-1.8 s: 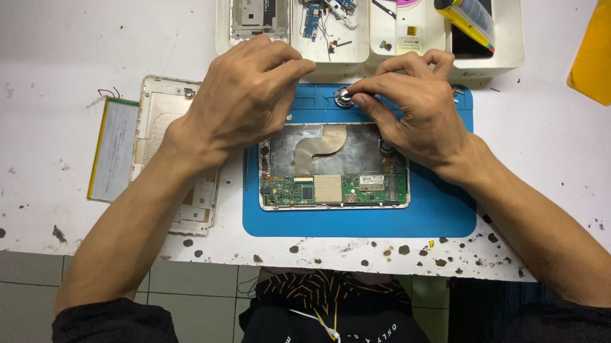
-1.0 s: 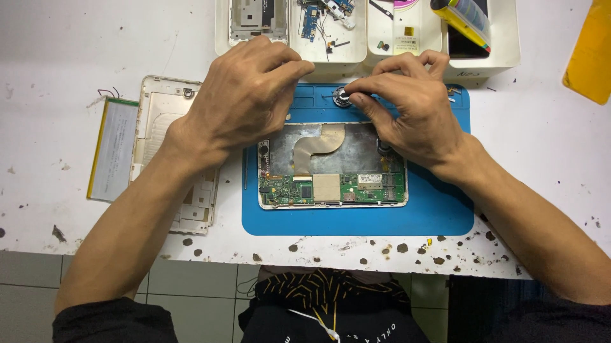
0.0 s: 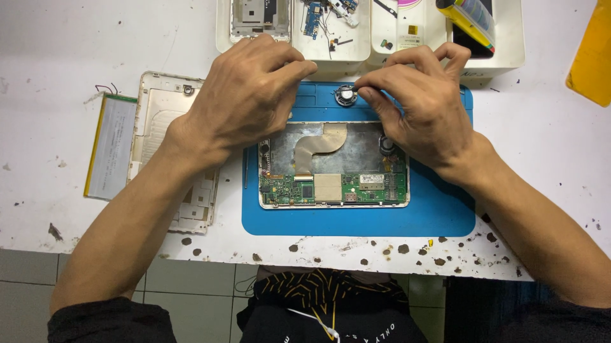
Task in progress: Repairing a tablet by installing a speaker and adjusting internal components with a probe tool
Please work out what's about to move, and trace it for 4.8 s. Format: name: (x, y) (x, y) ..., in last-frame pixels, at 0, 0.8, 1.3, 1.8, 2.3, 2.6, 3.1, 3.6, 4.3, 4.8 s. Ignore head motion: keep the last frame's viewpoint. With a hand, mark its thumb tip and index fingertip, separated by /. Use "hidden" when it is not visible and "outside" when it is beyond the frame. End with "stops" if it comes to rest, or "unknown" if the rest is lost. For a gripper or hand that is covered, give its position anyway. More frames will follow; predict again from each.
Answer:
small black-handled screwdriver: (357, 89) (359, 88) (367, 84) (354, 91) (367, 85) (376, 89) (353, 97) (353, 98) (360, 103) (392, 85)
left hand: (295, 75)/(309, 65) (293, 74)/(308, 67) (306, 91)/(313, 70) (303, 88)/(311, 71) (303, 87)/(311, 71) (304, 87)/(313, 68) (303, 87)/(312, 72) (304, 89)/(313, 72) (335, 115)/(334, 109) (301, 87)/(299, 92)
right hand: (361, 86)/(362, 81) (362, 85)/(364, 82) (371, 81)/(374, 79) (357, 87)/(360, 85) (378, 77)/(377, 75) (386, 89)/(386, 85) (356, 99)/(352, 95) (356, 99)/(356, 92) (368, 97)/(362, 95) (409, 76)/(399, 79)

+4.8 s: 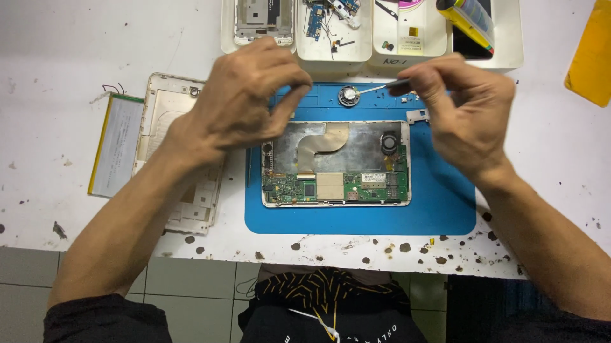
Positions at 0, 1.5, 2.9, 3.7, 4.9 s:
small black-handled screwdriver: (393, 85) (368, 97) (383, 101) (380, 97) (379, 97)
left hand: (304, 87)/(302, 92) (340, 127)/(347, 99) stops
right hand: (411, 76)/(400, 80) (376, 104)/(375, 95) (393, 111)/(390, 99) (391, 103)/(389, 93) (392, 108)/(385, 93)

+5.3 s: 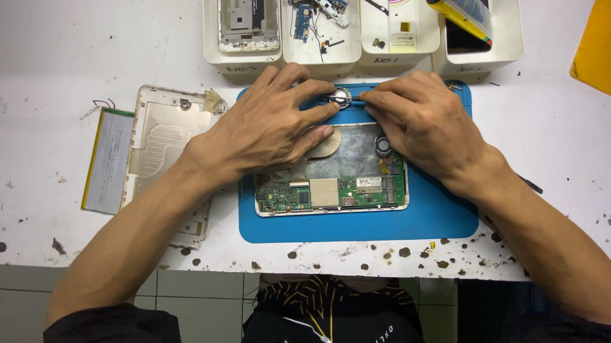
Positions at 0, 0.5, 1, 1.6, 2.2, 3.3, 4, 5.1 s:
small black-handled screwdriver: (358, 99) (373, 102) (370, 103) (377, 103) (376, 102) (376, 101) (375, 101) (372, 102)
right hand: (368, 108)/(364, 93) (387, 109)/(383, 97) (381, 111)/(378, 97) (389, 118)/(386, 100) (385, 113)/(384, 99) (388, 112)/(388, 96) (388, 107)/(387, 95) (382, 108)/(384, 100)

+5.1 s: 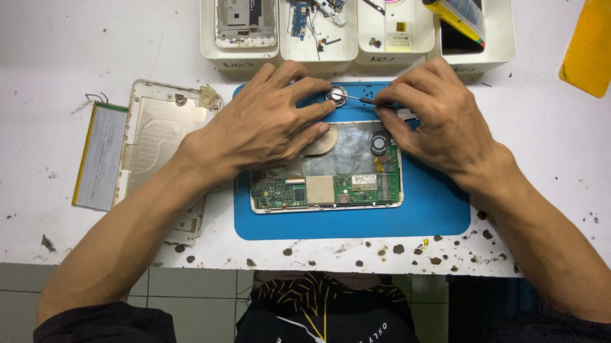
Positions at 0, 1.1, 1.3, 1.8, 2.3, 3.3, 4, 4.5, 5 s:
small black-handled screwdriver: (368, 100) (360, 98) (373, 99) (351, 97) (372, 99) stops
right hand: (378, 106)/(379, 99) (376, 109)/(369, 101) (390, 112)/(383, 101) (364, 106)/(358, 97) (390, 108)/(382, 93) (380, 106)/(376, 93) (379, 107)/(373, 93) (382, 105)/(378, 92) (384, 107)/(381, 94)

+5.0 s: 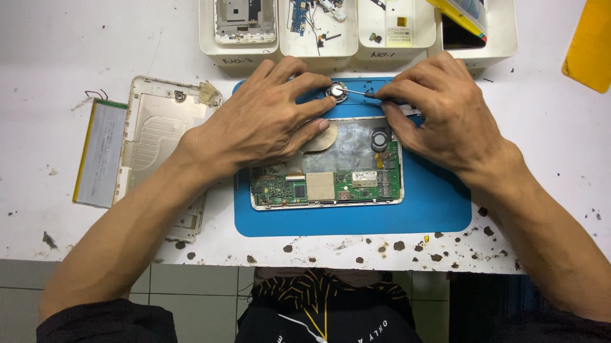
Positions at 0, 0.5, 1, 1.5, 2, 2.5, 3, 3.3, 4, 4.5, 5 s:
small black-handled screwdriver: (370, 95) (370, 94) (352, 92) (370, 93) (371, 93) (371, 94) (364, 93) (348, 94) (387, 99) (366, 92) (337, 84)
left hand: (328, 125)/(334, 98) (328, 125)/(334, 99) (328, 126)/(333, 99) (328, 124)/(333, 98) (327, 124)/(333, 99) (328, 125)/(333, 99) (329, 125)/(335, 99) (329, 124)/(333, 99) (328, 130)/(340, 93) (268, 78)/(275, 58) (265, 84)/(266, 75)
right hand: (384, 103)/(381, 90) (383, 102)/(379, 91) (363, 98)/(359, 85) (383, 99)/(380, 84) (382, 100)/(381, 85) (382, 102)/(382, 89) (374, 100)/(373, 90) (359, 100)/(355, 87) (396, 103)/(388, 83) (368, 98)/(365, 85) (338, 88)/(336, 76)

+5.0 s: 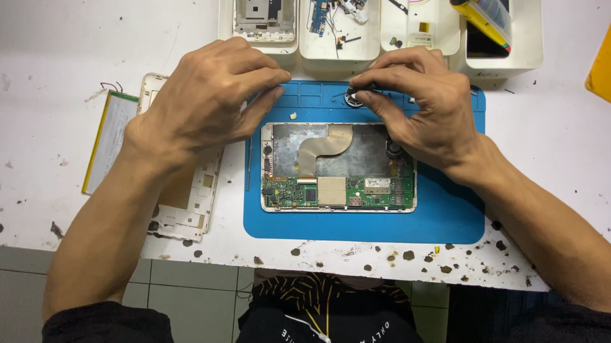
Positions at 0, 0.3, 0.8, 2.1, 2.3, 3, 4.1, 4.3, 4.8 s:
small black-handled screwdriver: (357, 90) (357, 91) (372, 80) (454, 150) (450, 147) (454, 171) (438, 177) stops
left hand: (283, 87)/(285, 77) (282, 89)/(286, 78) (279, 86)/(284, 77) (351, 221)/(374, 166) (351, 220)/(373, 166) stops
right hand: (358, 94)/(357, 81) (356, 97)/(355, 85) (371, 84)/(372, 72) (467, 144)/(468, 131) (463, 141)/(465, 127) (461, 162)/(459, 155) (440, 174)/(439, 165) stops

